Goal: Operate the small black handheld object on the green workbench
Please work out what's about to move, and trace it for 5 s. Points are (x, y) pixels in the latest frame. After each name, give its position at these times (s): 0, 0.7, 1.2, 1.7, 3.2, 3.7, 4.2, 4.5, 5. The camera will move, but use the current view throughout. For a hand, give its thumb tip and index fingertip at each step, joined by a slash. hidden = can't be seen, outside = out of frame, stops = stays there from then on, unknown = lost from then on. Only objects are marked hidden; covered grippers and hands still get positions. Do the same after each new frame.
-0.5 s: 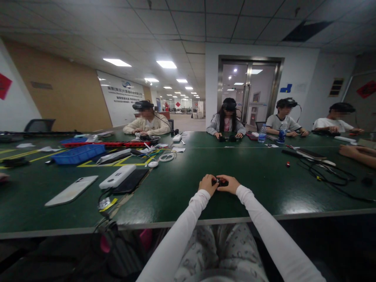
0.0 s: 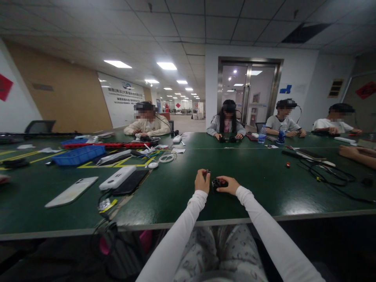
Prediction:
black mouse top cover: (206, 173) (197, 178) (163, 181) (162, 182) (163, 181) (190, 181) (214, 182) (212, 180) (212, 180)
left hand: (208, 174)/(206, 172) (198, 179)/(198, 176) (161, 178)/(159, 177) (158, 179)/(158, 179) (164, 180)/(159, 180) (190, 180)/(188, 179) (216, 182)/(214, 181) (213, 179)/(212, 179) (214, 179)/(213, 179)

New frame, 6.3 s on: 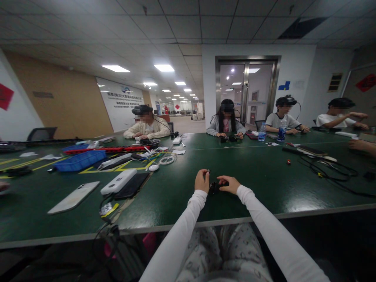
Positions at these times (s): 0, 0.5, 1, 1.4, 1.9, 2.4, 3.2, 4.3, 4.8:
black mouse top cover: (206, 175) (208, 180) (168, 182) (159, 184) (159, 184) (160, 184) (159, 183) (161, 182) (179, 182)
left hand: (207, 173)/(208, 172) (209, 181)/(211, 178) (165, 179)/(165, 178) (153, 180)/(153, 180) (152, 180)/(152, 181) (153, 179)/(152, 180) (154, 178)/(154, 179) (161, 180)/(157, 181) (180, 180)/(177, 180)

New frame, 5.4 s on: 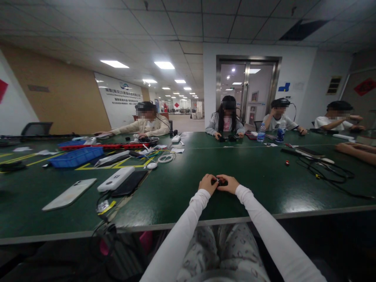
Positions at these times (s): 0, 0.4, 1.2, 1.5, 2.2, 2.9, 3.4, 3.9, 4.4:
black mouse top cover: (214, 181) (208, 174) (182, 180) (165, 182) stops
left hand: (217, 183)/(216, 181) (210, 175)/(210, 173) (182, 178)/(182, 176) (163, 179)/(162, 177) (160, 178)/(160, 179) (161, 177)/(160, 179) (165, 178)/(160, 180) stops

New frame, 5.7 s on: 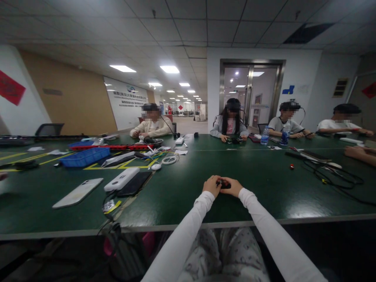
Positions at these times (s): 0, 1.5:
black mouse top cover: (219, 183) (164, 183)
left hand: (220, 186)/(222, 180) (163, 182)/(165, 175)

